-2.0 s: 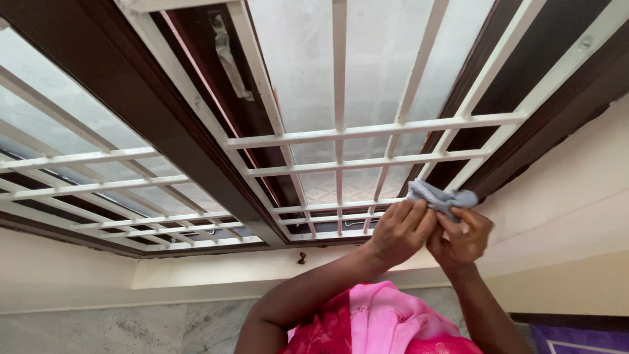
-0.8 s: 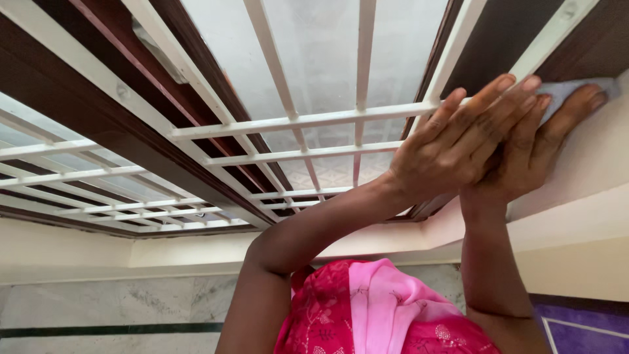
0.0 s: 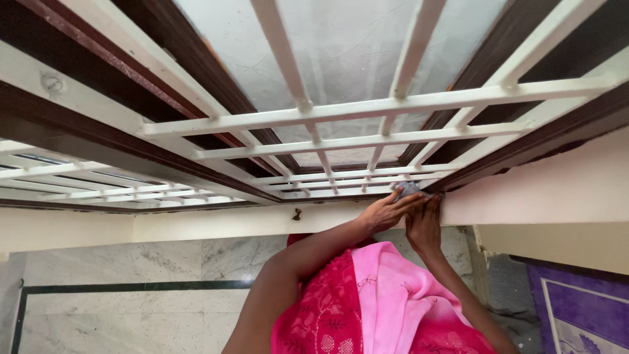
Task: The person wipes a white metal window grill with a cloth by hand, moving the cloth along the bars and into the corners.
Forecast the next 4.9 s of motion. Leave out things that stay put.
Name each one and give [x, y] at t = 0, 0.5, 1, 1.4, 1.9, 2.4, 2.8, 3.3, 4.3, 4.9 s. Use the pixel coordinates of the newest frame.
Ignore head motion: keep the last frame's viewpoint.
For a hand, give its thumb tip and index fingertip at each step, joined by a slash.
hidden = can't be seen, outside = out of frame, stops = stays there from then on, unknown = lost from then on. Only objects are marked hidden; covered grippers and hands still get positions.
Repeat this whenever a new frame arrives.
small blue-grey cloth: [409, 190] [362, 200] [289, 204] [280, 176] [272, 66] [267, 108] [303, 179] [305, 194] [442, 170] [384, 162]
left hand: [403, 211]/[423, 197] [359, 223]/[362, 211] [288, 217]/[277, 207] [275, 189]/[269, 179] [231, 105]/[225, 68] [249, 142]/[241, 118] [289, 195]/[290, 182] [291, 213]/[294, 200] [426, 182]/[438, 168] [367, 177]/[375, 162]
right hand: [404, 213]/[423, 192] [358, 219]/[362, 193] [296, 216]/[290, 197] [295, 185]/[281, 177] [295, 90]/[274, 55] [287, 128]/[272, 119] [314, 188]/[308, 183] [321, 202]/[315, 193] [455, 182]/[450, 171] [402, 167]/[394, 161]

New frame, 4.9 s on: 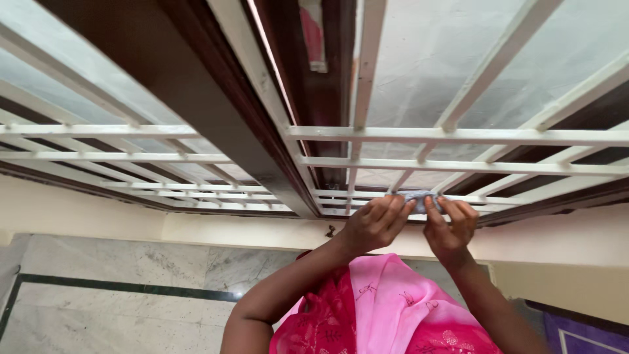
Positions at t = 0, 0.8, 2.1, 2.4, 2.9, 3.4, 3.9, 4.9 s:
small blue-grey cloth: [418, 201] [353, 155] [345, 121] [355, 125] outside [404, 149] [307, 169] [362, 174]
left hand: [400, 214]/[411, 200] [341, 172]/[338, 149] [319, 133]/[323, 112] [331, 137]/[335, 116] [578, 153]/[614, 130] [369, 172]/[385, 145] [304, 192]/[303, 172] [349, 201]/[353, 178]
right hand: [433, 207]/[427, 201] [381, 170]/[368, 152] [375, 130]/[360, 120] [383, 131]/[365, 123] outside [416, 161]/[412, 148] [316, 187]/[318, 157] [369, 191]/[371, 186]

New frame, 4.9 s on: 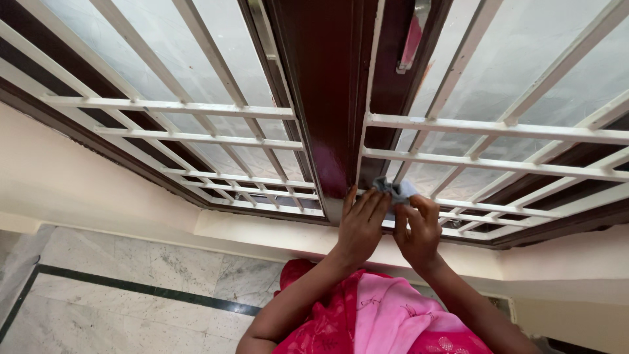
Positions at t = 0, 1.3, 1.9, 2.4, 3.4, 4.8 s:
small blue-grey cloth: [394, 191] [510, 179] [580, 195] [540, 224] [531, 215] [398, 220]
left hand: [380, 215]/[387, 194] [480, 210]/[489, 190] [520, 239]/[548, 225] [504, 241]/[530, 224] [470, 252]/[477, 224] [380, 228]/[380, 213]
right hand: [399, 208]/[403, 202] [489, 188]/[518, 182] [562, 207]/[573, 208] [506, 233]/[523, 230] [505, 221]/[534, 214] [389, 232]/[395, 238]

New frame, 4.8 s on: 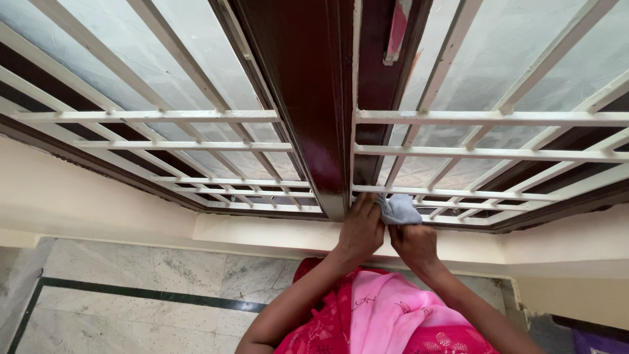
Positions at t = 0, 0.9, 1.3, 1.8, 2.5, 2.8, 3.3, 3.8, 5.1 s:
small blue-grey cloth: [398, 209] [464, 201] [495, 225] [512, 221] [480, 230] [450, 230] [442, 232] [431, 207] [481, 229]
left hand: [380, 219]/[379, 204] [443, 217]/[443, 212] [443, 232]/[441, 228] [455, 240]/[454, 236] [454, 246]/[459, 231] [446, 232]/[456, 215] [439, 229]/[441, 212] [412, 219]/[416, 207] [469, 236]/[465, 227]
right hand: [390, 222]/[396, 228] [454, 201]/[464, 201] [485, 222]/[496, 225] [504, 228]/[515, 224] [488, 240]/[498, 221] [453, 273]/[483, 214] [436, 254]/[440, 234] [433, 217]/[442, 203] [493, 236]/[497, 229]

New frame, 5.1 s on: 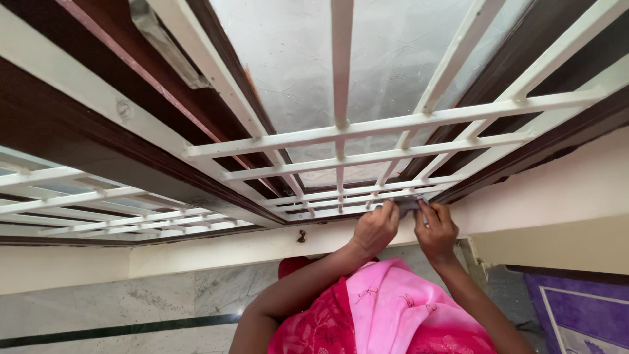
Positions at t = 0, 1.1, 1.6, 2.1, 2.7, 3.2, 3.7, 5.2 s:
small blue-grey cloth: [407, 205] [350, 201] [325, 214] [320, 221] [294, 227] [267, 231] [335, 221] [391, 214]
left hand: [397, 214]/[393, 206] [346, 220]/[348, 207] [320, 235]/[310, 221] [326, 242]/[325, 234] outside outside [267, 260]/[270, 252] [297, 211]/[295, 203]
right hand: [419, 209]/[420, 202] [353, 208]/[354, 205] [334, 222]/[337, 207] [330, 228]/[329, 222] [300, 229]/[297, 221] [282, 229]/[278, 221] [334, 233]/[331, 228] [394, 220]/[386, 212]

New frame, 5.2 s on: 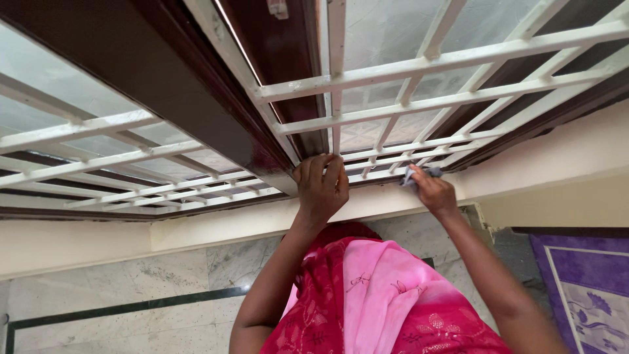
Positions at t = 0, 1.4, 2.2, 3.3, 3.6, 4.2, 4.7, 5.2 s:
small blue-grey cloth: [418, 177] [593, 122] [296, 89] [492, 57] outside [563, 85] [302, 113] [414, 83]
left hand: [340, 167]/[340, 158] [337, 168]/[340, 162] [306, 200]/[300, 182] [423, 116]/[445, 84] [597, 93]/[625, 54] [487, 139]/[511, 112] [274, 162]/[269, 148] [378, 106]/[389, 88]
right hand: [421, 183]/[414, 175] [545, 136]/[601, 109] [288, 139]/[264, 113] [465, 92]/[468, 69] [621, 63]/outside [502, 110]/[527, 89] [301, 146]/[282, 124] [423, 85]/[419, 84]

